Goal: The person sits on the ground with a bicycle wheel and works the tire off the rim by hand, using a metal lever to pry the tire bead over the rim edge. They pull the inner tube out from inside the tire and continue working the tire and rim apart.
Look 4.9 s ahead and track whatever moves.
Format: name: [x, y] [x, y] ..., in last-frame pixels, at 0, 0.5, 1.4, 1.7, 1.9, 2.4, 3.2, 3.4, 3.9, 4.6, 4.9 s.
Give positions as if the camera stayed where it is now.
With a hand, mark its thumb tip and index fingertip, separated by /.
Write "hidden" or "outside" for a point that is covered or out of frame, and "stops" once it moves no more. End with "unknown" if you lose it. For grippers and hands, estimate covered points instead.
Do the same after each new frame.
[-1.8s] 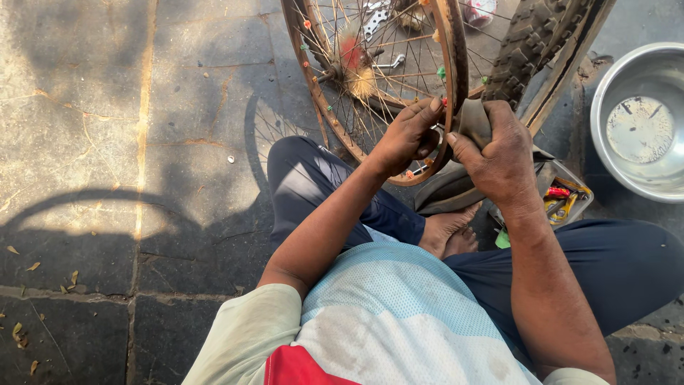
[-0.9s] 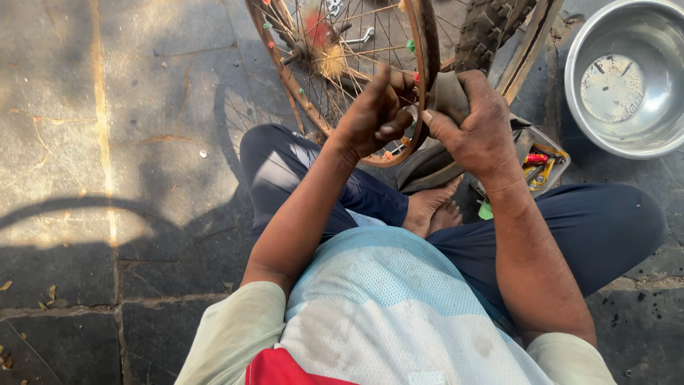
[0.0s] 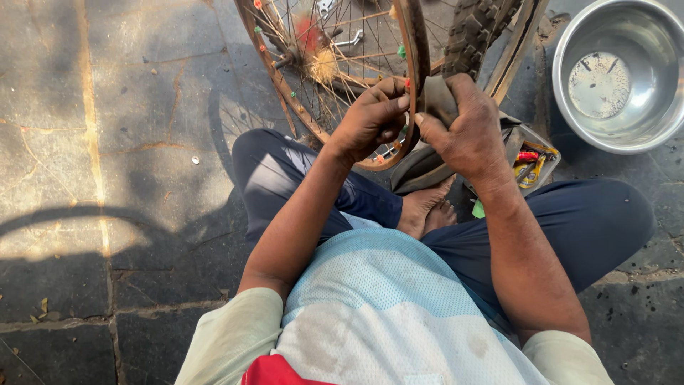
rusty bare spoked wheel rim: [331, 45] [331, 44] [330, 39] [330, 39] [330, 39] [328, 39] [325, 13] [328, 14] [329, 15] [323, 12] [332, 17]
gray rubber inner tube: [434, 139] [433, 138] [433, 138] [434, 138] [434, 139] [433, 141] [456, 139] [462, 138] [459, 138] [442, 140] [439, 137]
left hand: [406, 91]/[416, 94] [386, 79]/[410, 97] [380, 73]/[408, 92] [395, 87]/[410, 93] [403, 85]/[411, 97] [397, 85]/[402, 96] [375, 78]/[395, 93] [375, 70]/[396, 97] [383, 77]/[398, 93] [379, 73]/[399, 91] [390, 74]/[404, 88]
right hand: [422, 115]/[439, 91] [421, 118]/[438, 93] [419, 116]/[436, 88] [418, 117]/[436, 89] [419, 117]/[434, 89] [417, 118]/[434, 87] [412, 115]/[430, 82] [414, 116]/[427, 79] [411, 115]/[425, 82] [414, 109]/[431, 87] [416, 108]/[435, 91]

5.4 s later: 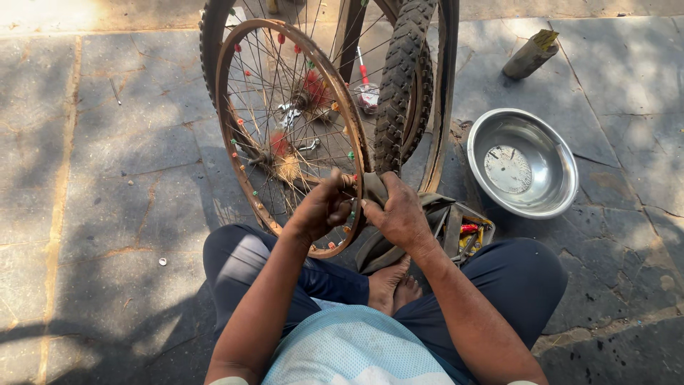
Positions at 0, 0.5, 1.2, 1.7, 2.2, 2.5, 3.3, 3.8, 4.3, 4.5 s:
left hand: [339, 172]/[357, 189] [355, 185]/[361, 187] [345, 173]/[357, 190] [346, 169]/[362, 184] [353, 175]/[362, 178] [349, 165]/[363, 178] [350, 169]/[360, 176] [347, 168]/[362, 184] [352, 175]/[360, 183] [348, 174]/[357, 181]

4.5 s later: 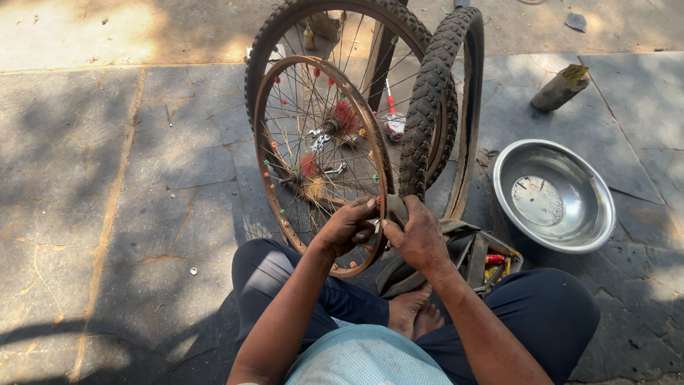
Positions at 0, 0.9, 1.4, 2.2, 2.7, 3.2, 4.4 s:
gray rubber inner tube: [404, 251] [406, 251] [405, 251] [406, 252] [406, 251] [407, 253] [418, 255]
right hand: [385, 222]/[401, 207] [385, 223]/[401, 208] [386, 223]/[402, 208] [385, 223]/[400, 209] [385, 223]/[400, 209] [384, 225]/[399, 206] [386, 237]/[401, 210]

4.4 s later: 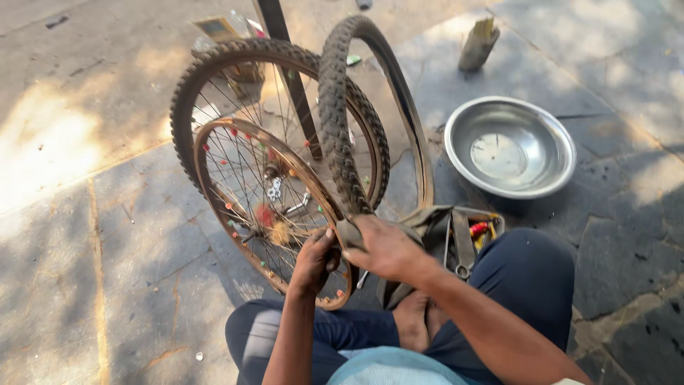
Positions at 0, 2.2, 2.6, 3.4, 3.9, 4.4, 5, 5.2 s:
gray rubber inner tube: [390, 257] [391, 242] [390, 251] [388, 253] stops
right hand: [347, 256]/[354, 223] outside [375, 229]/[371, 196] [350, 230]/[347, 213] stops

